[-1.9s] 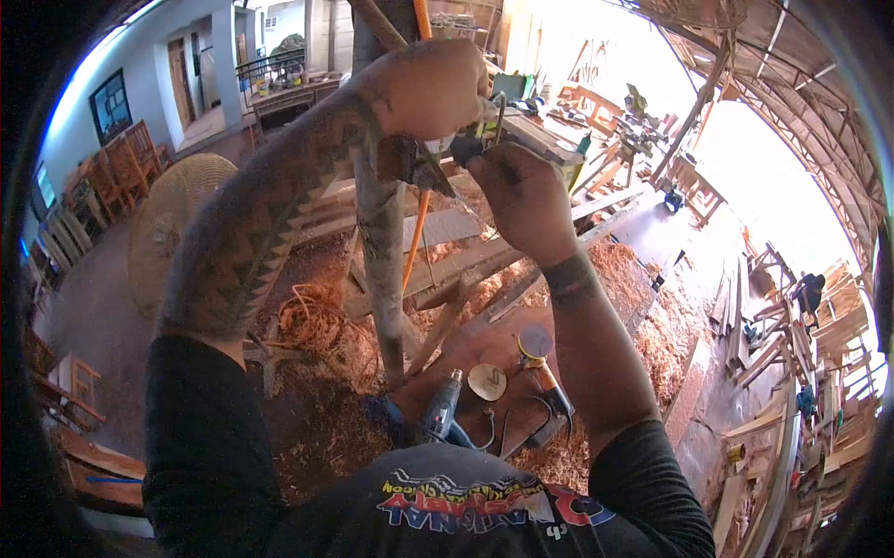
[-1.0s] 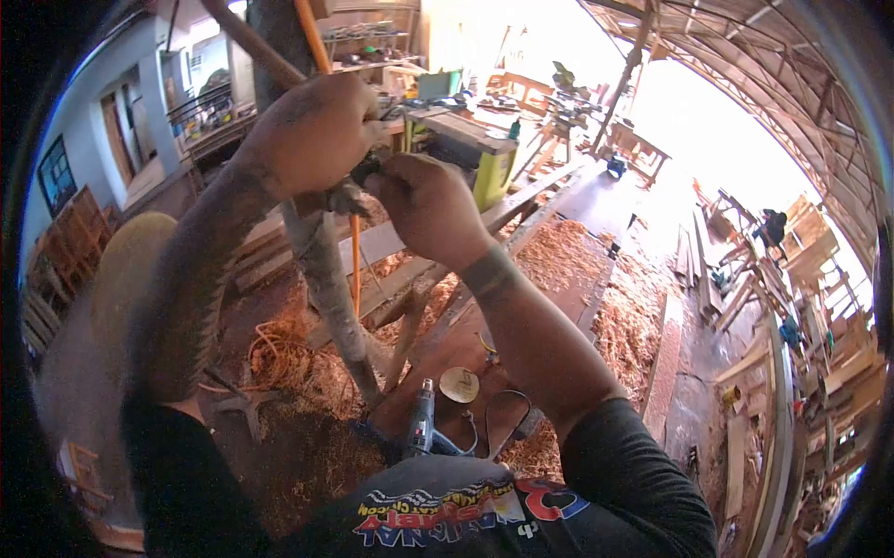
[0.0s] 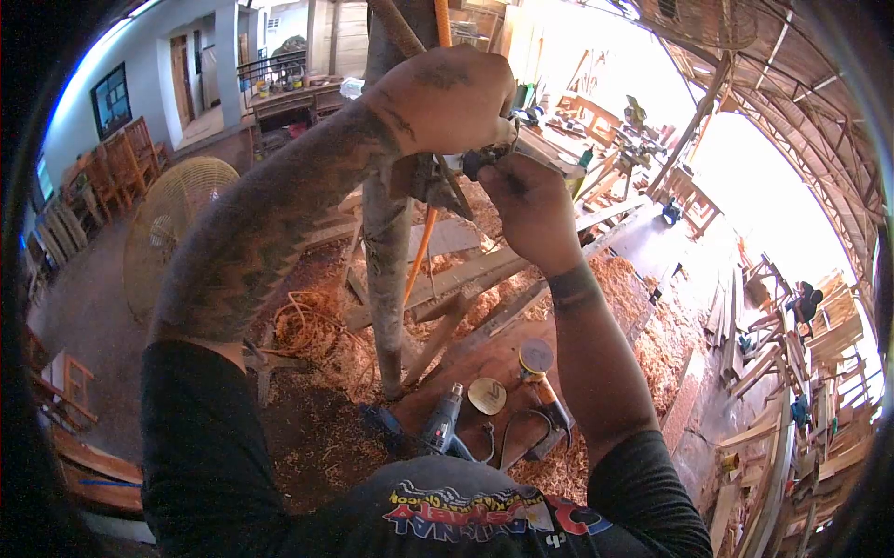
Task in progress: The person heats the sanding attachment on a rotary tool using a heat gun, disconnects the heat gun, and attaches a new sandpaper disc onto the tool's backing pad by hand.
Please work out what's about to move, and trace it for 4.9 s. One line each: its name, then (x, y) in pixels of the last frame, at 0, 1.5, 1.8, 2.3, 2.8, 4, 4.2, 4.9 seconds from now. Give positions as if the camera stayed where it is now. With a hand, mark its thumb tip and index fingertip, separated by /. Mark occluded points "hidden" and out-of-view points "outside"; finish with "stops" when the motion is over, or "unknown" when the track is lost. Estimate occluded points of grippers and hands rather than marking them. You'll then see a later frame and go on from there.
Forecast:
round sandpaper disc: (486, 396) (486, 396) (486, 396) (486, 380) (495, 420) (539, 420) (563, 401) (649, 366)
orange angle grinder with backing pad: (546, 392) (546, 392) (546, 392) (546, 392) (546, 392) (677, 371) (701, 367) (756, 350)
black electrical plug: (478, 163) hidden (400, 138) (400, 138) (400, 138) hidden hidden hidden
left hand: (505, 131)/(484, 108) (425, 399)/(424, 390) (471, 435)/(469, 435) (433, 408)/(439, 411) (469, 391)/(502, 407) (510, 400)/(546, 385) (536, 382)/(566, 366) (643, 363)/(642, 327)
right hand: (483, 173)/(487, 163) (529, 418)/(536, 411) (484, 409)/(491, 360) (483, 403)/(500, 354) (500, 449)/(511, 380) (615, 396)/(610, 382) (635, 399)/(627, 385) (665, 405)/(662, 372)

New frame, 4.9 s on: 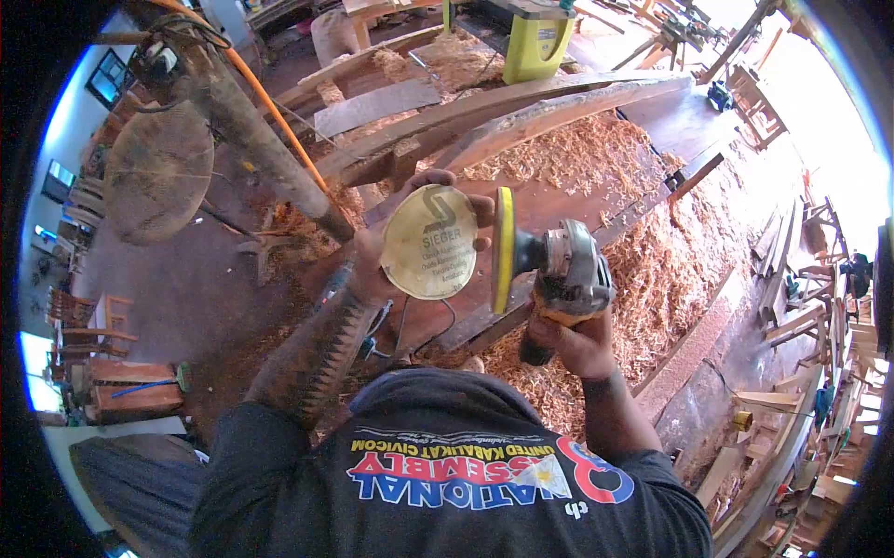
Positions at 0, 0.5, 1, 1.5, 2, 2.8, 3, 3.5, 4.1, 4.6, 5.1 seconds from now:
round sandpaper disc: (429, 243) (391, 260) (438, 262) (442, 260) (393, 239) (366, 240) (369, 240) (374, 241) (371, 240) (355, 248) (354, 251)
orange angle grinder with backing pad: (563, 279) (532, 284) (544, 260) (547, 268) (513, 277) (461, 283) (459, 285) (461, 282) (457, 282) stops
left hand: (345, 233)/(454, 173) (323, 250)/(404, 211) (369, 276)/(439, 200) (363, 257)/(443, 203) (348, 240)/(403, 187) (328, 272)/(412, 182) (339, 274)/(415, 181) (345, 274)/(420, 182) (353, 273)/(414, 184) (332, 263)/(413, 184) (325, 248)/(418, 181)
right hand: (534, 331)/(549, 269) (509, 326)/(539, 270) (491, 295)/(548, 253) (485, 301)/(556, 258) (482, 331)/(537, 274) (458, 340)/(495, 270) (456, 337)/(493, 272) (457, 337)/(497, 271) (458, 338)/(493, 267) (450, 342)/(482, 270) (456, 333)/(485, 265)

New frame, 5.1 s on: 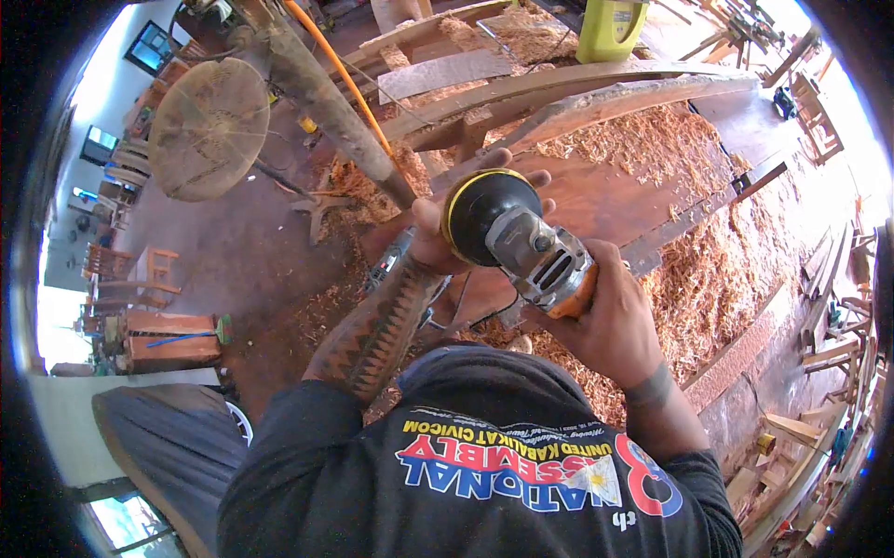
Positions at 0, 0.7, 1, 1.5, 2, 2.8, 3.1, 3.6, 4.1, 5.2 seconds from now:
round sandpaper disc: (444, 216) (445, 216) (438, 220) (438, 226) (431, 233) (450, 219) (463, 208) (475, 196) (480, 185) (501, 181)
orange angle grinder with backing pad: (541, 262) (537, 268) (530, 273) (519, 272) (517, 272) (534, 248) (548, 235) (567, 228) (581, 221) (592, 223)
left hand: (407, 210)/(510, 149) (410, 222)/(505, 151) (397, 187)/(500, 154) (419, 177)/(495, 158) (414, 173)/(491, 162) (385, 216)/(486, 212) (404, 228)/(479, 228) (434, 273)/(435, 262) (438, 220)/(443, 214) (382, 214)/(380, 195)
right hand: (537, 316)/(578, 247) (531, 323)/(574, 256) (525, 328)/(566, 260) (521, 328)/(558, 265) (516, 329)/(548, 270) (527, 296)/(563, 243) (535, 284)/(579, 225) (555, 277)/(586, 232) (555, 267)/(590, 222) (571, 270)/(610, 223)

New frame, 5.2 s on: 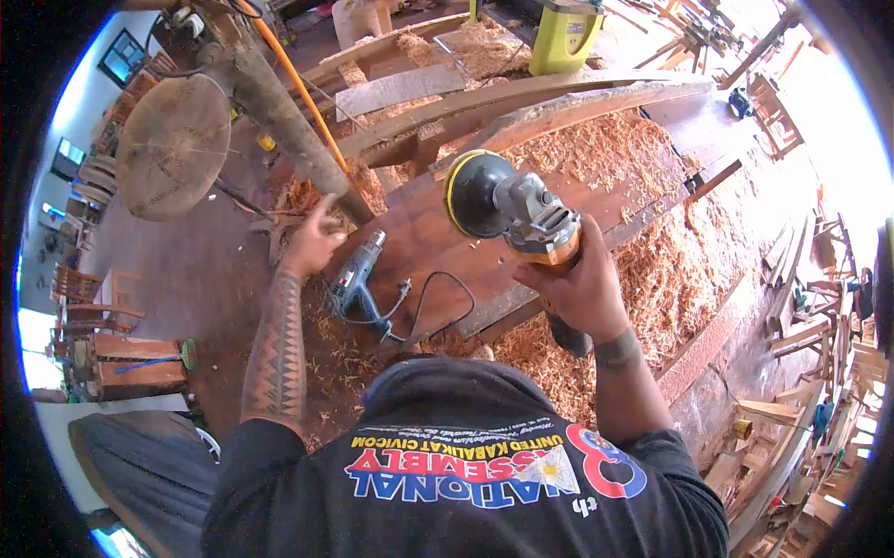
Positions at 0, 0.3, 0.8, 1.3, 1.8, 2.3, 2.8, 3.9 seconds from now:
round sandpaper disc: (450, 191) (422, 202) (418, 205) (419, 208) (412, 209) (398, 220) (399, 208) (389, 225)
orange angle grinder with backing pad: (538, 226) (516, 228) (510, 240) (511, 240) (511, 240) (503, 255) (506, 256) (494, 261)
left hand: (339, 229)/(337, 210) (387, 171)/(436, 162) (404, 166)/(447, 150) (413, 166)/(451, 153) (405, 161)/(450, 148) (387, 207)/(460, 154) (407, 211)/(465, 155) (378, 168)/(463, 156)
right hand: (519, 271)/(555, 225) (493, 276)/(536, 228) (495, 290)/(531, 235) (497, 290)/(530, 235) (495, 290)/(534, 234) (495, 314)/(527, 242) (498, 314)/(534, 244) (493, 314)/(525, 248)

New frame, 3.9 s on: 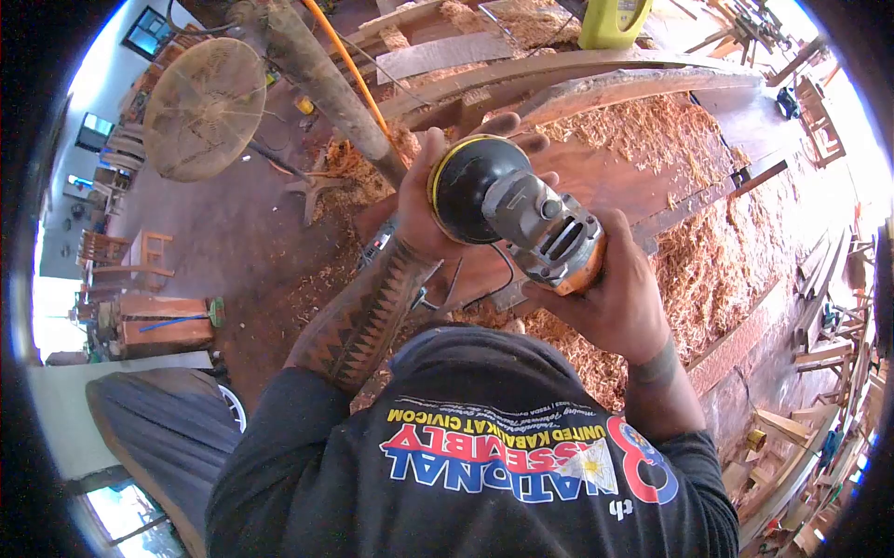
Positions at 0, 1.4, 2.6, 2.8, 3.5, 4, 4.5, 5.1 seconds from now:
round sandpaper disc: (432, 186) (434, 188) (466, 170) (466, 183) (466, 169) (452, 218) (465, 211) (450, 210)
orange angle grinder with backing pad: (543, 233) (523, 245) (548, 226) (553, 219) (545, 239) (553, 257) (555, 244) (549, 250)
left hand: (422, 123)/(515, 118) (427, 157)/(515, 138) (466, 154)/(515, 163) (474, 154)/(516, 163) (466, 172)/(500, 164) (387, 143)/(479, 139) (409, 184)/(465, 113) (401, 156)/(477, 126)
right hand: (537, 290)/(578, 222) (553, 295)/(574, 221) (552, 277)/(583, 217) (548, 265)/(582, 211) (537, 288)/(576, 231) (534, 310)/(568, 246) (538, 295)/(572, 215) (540, 311)/(583, 223)

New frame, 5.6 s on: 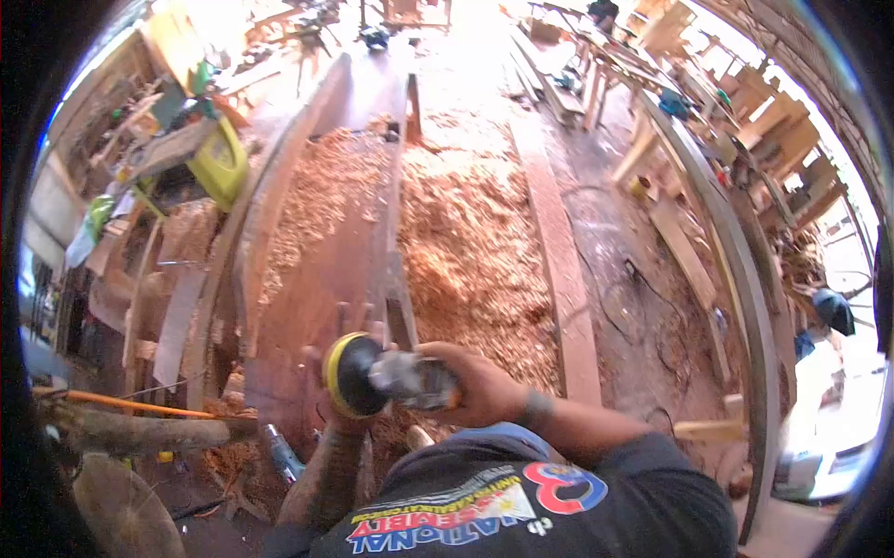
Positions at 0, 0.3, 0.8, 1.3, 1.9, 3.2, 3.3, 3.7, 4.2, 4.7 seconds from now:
round sandpaper disc: (330, 371) (510, 305) (673, 208) (689, 128) (690, 132) (713, 126) stops
orange angle grinder with backing pad: (412, 379) (584, 316) (723, 217) (692, 153) (685, 149) (706, 132) (707, 131) (708, 135) stops
short wooden block: hidden hidden hidden hidden (735, 136) (735, 136) (710, 108) (728, 105) (774, 137) hidden
left hand: (298, 351)/(350, 305) (456, 277)/(491, 252) (619, 181)/(633, 184) (651, 204)/(649, 203) (661, 177)/(656, 176) (697, 159)/(690, 153) (699, 157)/(691, 151) (701, 160)/(691, 153) (710, 155)/(699, 157) (622, 162)/(618, 165)
right hand: (429, 419)/(421, 344) (529, 372)/(552, 307) (663, 276)/(671, 236) (663, 173)/(667, 168) (675, 217)/(672, 221) (705, 161)/(707, 163) (698, 164)/(700, 167) (718, 156)/(715, 157) (768, 161)/(767, 156) (792, 130)/(796, 131)

